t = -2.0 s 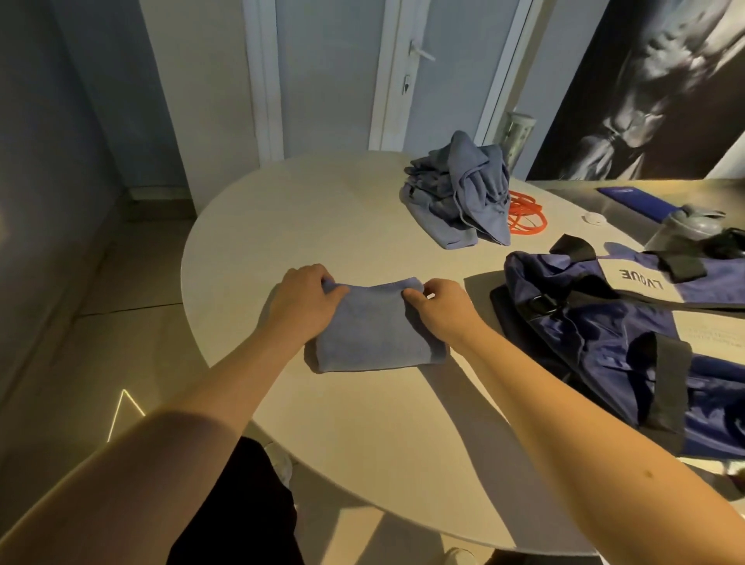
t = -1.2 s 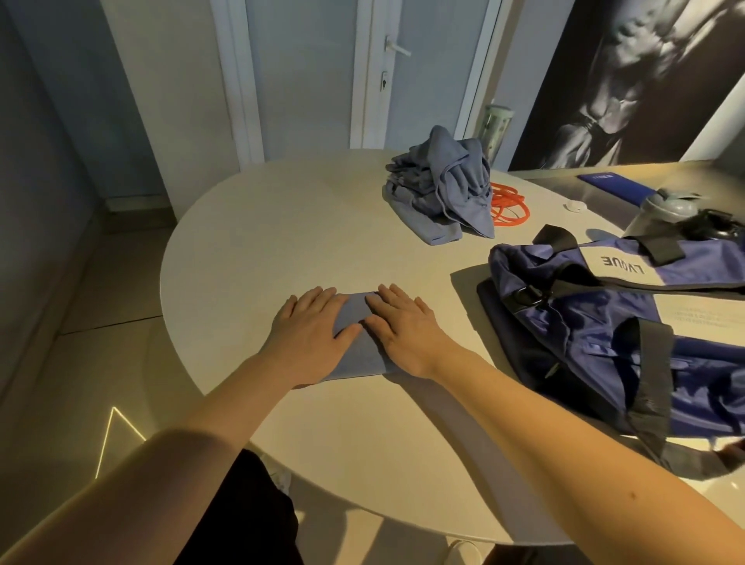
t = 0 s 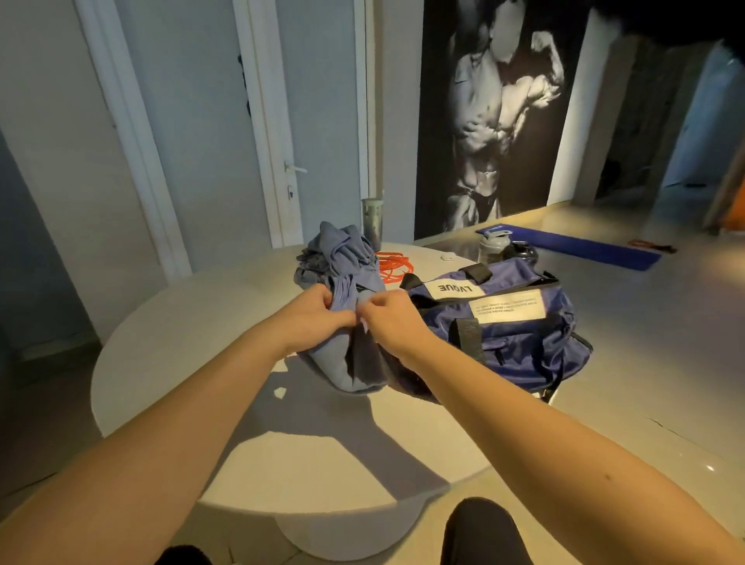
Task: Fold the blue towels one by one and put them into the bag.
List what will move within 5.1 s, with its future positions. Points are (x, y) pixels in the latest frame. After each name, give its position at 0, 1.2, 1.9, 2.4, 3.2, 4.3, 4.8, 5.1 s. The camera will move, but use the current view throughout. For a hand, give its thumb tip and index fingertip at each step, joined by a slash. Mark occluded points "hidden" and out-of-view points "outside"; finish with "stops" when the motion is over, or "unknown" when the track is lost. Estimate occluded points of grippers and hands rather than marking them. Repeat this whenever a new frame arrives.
blue towel: (352, 347) (465, 254) (464, 285) (462, 282) (437, 298) (425, 305) (425, 298) (420, 290)
navy duffel bag: (489, 326) (474, 351) (475, 349) (475, 346) (474, 348) (478, 351) stops
left hand: (358, 319)/(341, 318) (454, 309)/(443, 311) (438, 290)/(436, 290) (418, 267)/(412, 270) (420, 257)/(410, 257) (425, 318)/(414, 308) (422, 308)/(413, 303) (423, 298)/(417, 295)
right hand: (369, 315)/(372, 332) (463, 237)/(462, 232) (460, 284)/(464, 283) (460, 281)/(465, 283) (446, 288)/(457, 282) (427, 301)/(427, 313) (423, 310)/(422, 317) (424, 297)/(424, 301)

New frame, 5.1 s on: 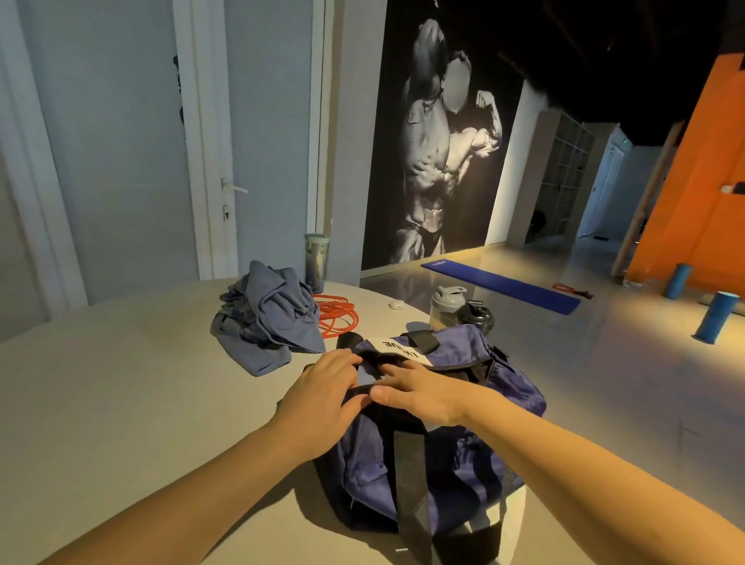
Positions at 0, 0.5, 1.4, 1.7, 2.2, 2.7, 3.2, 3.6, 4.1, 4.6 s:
blue towel: (279, 303) (279, 303) (273, 309) (272, 304) (228, 232) (107, 394) (56, 511) (56, 491) (88, 484) (29, 463)
navy duffel bag: (425, 429) (419, 426) (410, 405) stops
left hand: (368, 391)/(361, 384) (366, 402)/(359, 397) (261, 297)/(252, 297) (253, 273)/(258, 278) (213, 124)/(219, 133) (11, 166)/(31, 187) (80, 331)/(76, 312) outside (136, 341)/(134, 305) (63, 209)/(59, 242)
right hand: (369, 393)/(369, 387) (394, 396)/(397, 387) (269, 287)/(284, 284) (272, 271)/(272, 273) (254, 130)/(255, 131) (138, 211)/(139, 197) (82, 305)/(68, 271) (175, 422)/(180, 404) (121, 313)/(129, 321) (122, 421)/(147, 385)

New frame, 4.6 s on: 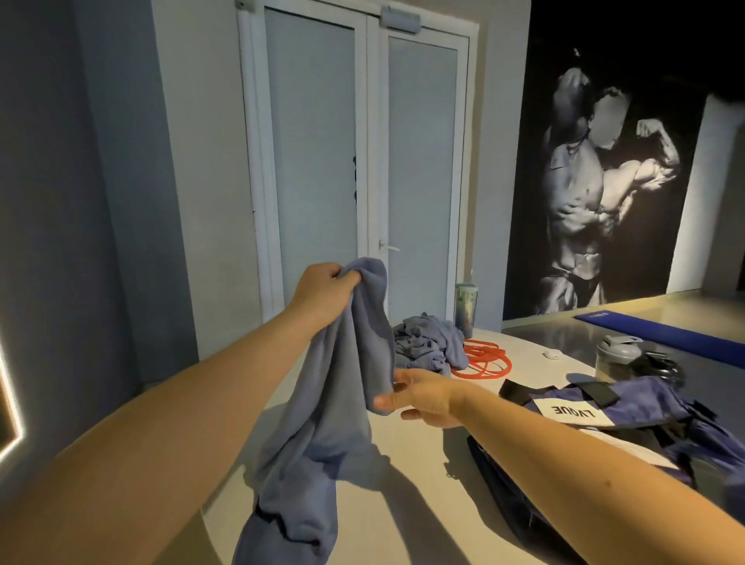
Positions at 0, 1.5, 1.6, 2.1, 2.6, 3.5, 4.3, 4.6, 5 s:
blue towel: (326, 419) (342, 376) (344, 399) (342, 456) (340, 477) (336, 501) (341, 498) (345, 494) (345, 491)
left hand: (353, 272)/(351, 290) (256, 233)/(242, 240) (265, 265)/(251, 271) (284, 361)/(283, 365) (296, 394)/(300, 385) outside outside outside outside
right hand: (371, 403)/(373, 386) (399, 219)/(404, 225) (392, 252)/(396, 253) (377, 346)/(375, 348) (373, 379)/(368, 375) outside outside outside (478, 562)/outside

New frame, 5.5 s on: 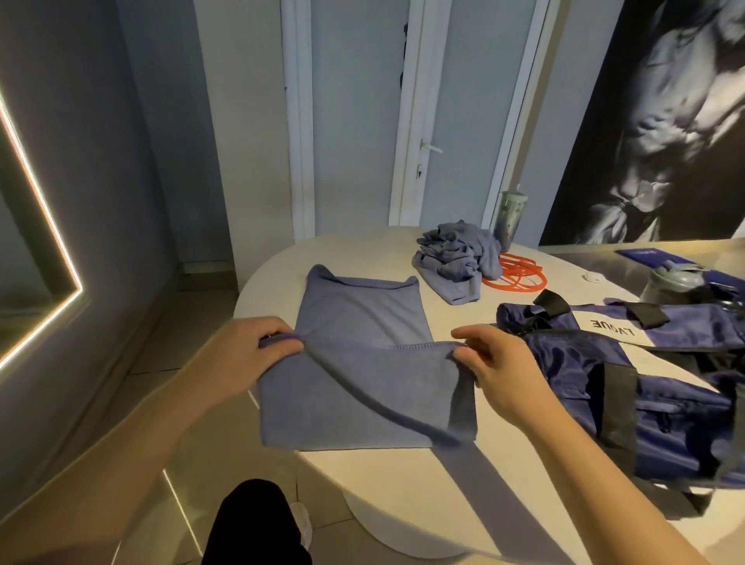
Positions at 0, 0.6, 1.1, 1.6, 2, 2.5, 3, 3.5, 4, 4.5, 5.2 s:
blue towel: (367, 367) (365, 335) (367, 342) (358, 269) (363, 210) (375, 269) (376, 212) (370, 352) (371, 375) stops
left hand: (298, 344)/(302, 348) (319, 260)/(321, 266) (325, 273)/(323, 276) (303, 189)/(302, 188) (284, 108)/(272, 111) (286, 155)/(293, 148) (304, 133)/(298, 134) (286, 373)/(284, 368) (320, 337)/(307, 348) (340, 332)/(327, 311) (280, 462)/(300, 431)
right hand: (455, 345)/(448, 338) (416, 267)/(413, 270) (413, 278)/(412, 282) (442, 188)/(436, 193) (480, 108)/(475, 110) (485, 153)/(480, 157) (480, 146)/(477, 150) (473, 361)/(468, 360) (437, 332)/(430, 327) (402, 327)/(418, 313) (477, 446)/(457, 422)

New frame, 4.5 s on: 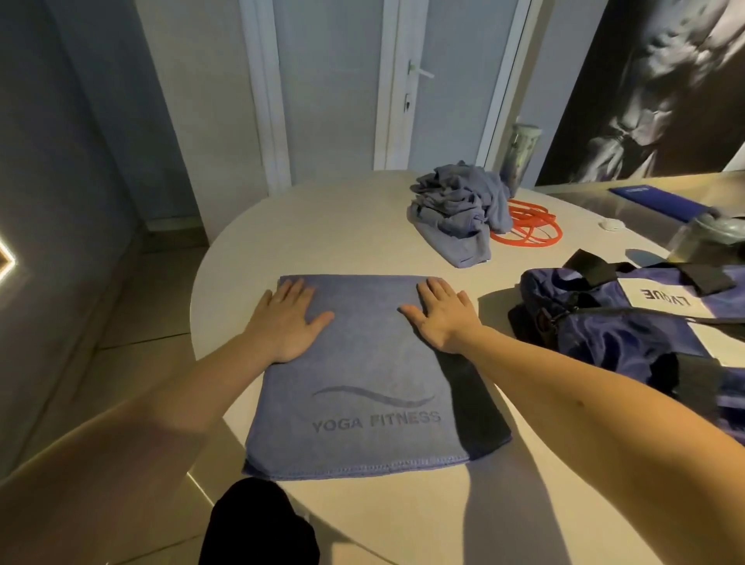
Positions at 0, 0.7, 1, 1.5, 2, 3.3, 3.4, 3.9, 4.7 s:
blue towel: (370, 370) (370, 370) (373, 371) (366, 350) (362, 321) (359, 324) (357, 329) (389, 411) (392, 391)
left hand: (327, 312)/(309, 285) (260, 510)/(284, 462) (262, 476)/(268, 462) (255, 351)/(267, 350) (284, 276)/(283, 277) (452, 378)/(436, 347) (451, 400)/(429, 365) outside/(397, 501) (366, 396)/(362, 398)
right hand: (403, 302)/(420, 282) (508, 460)/(482, 429) (500, 444)/(483, 430) (495, 342)/(481, 340) (438, 272)/(432, 274) (442, 298)/(439, 299) (448, 308)/(445, 311) (484, 464)/(472, 399) (463, 409)/(447, 401)

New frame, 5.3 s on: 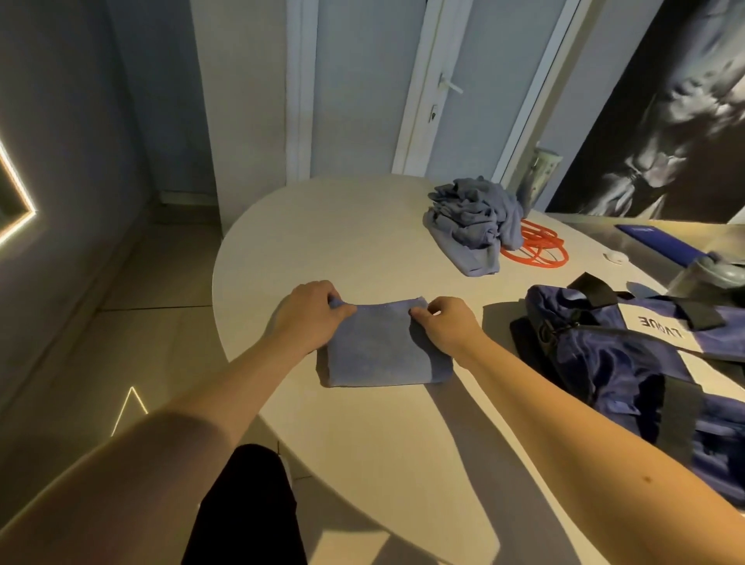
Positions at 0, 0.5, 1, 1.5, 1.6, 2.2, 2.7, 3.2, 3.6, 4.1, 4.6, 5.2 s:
blue towel: (382, 344) (376, 351) (383, 362) (381, 367) (380, 367) (378, 366) (420, 364) (643, 315) (704, 350) (663, 358) (565, 306) (689, 326)
navy duffel bag: (652, 379) (652, 379) (652, 379) (652, 379) (652, 379) (652, 379) (652, 379) (652, 379) (620, 390) (609, 391) (555, 381) (571, 393)
left hand: (351, 306)/(339, 310) (378, 337)/(368, 306) (383, 335)/(351, 320) (380, 348)/(355, 328) (378, 350)/(356, 334) (377, 342)/(358, 329) (478, 366)/(433, 333) (642, 307)/(628, 305) (723, 333)/(673, 313) (675, 331)/(631, 313) (590, 277)/(549, 266) (732, 384)/(652, 334)
right hand: (417, 303)/(423, 323) (386, 327)/(390, 306) (437, 350)/(465, 342) (433, 381)/(466, 382) (429, 373)/(462, 378) (417, 379)/(448, 359) (461, 347)/(497, 312) (720, 347)/(720, 314) (739, 404)/(716, 360) (695, 393)/(683, 380) (686, 381)/(666, 353) outside

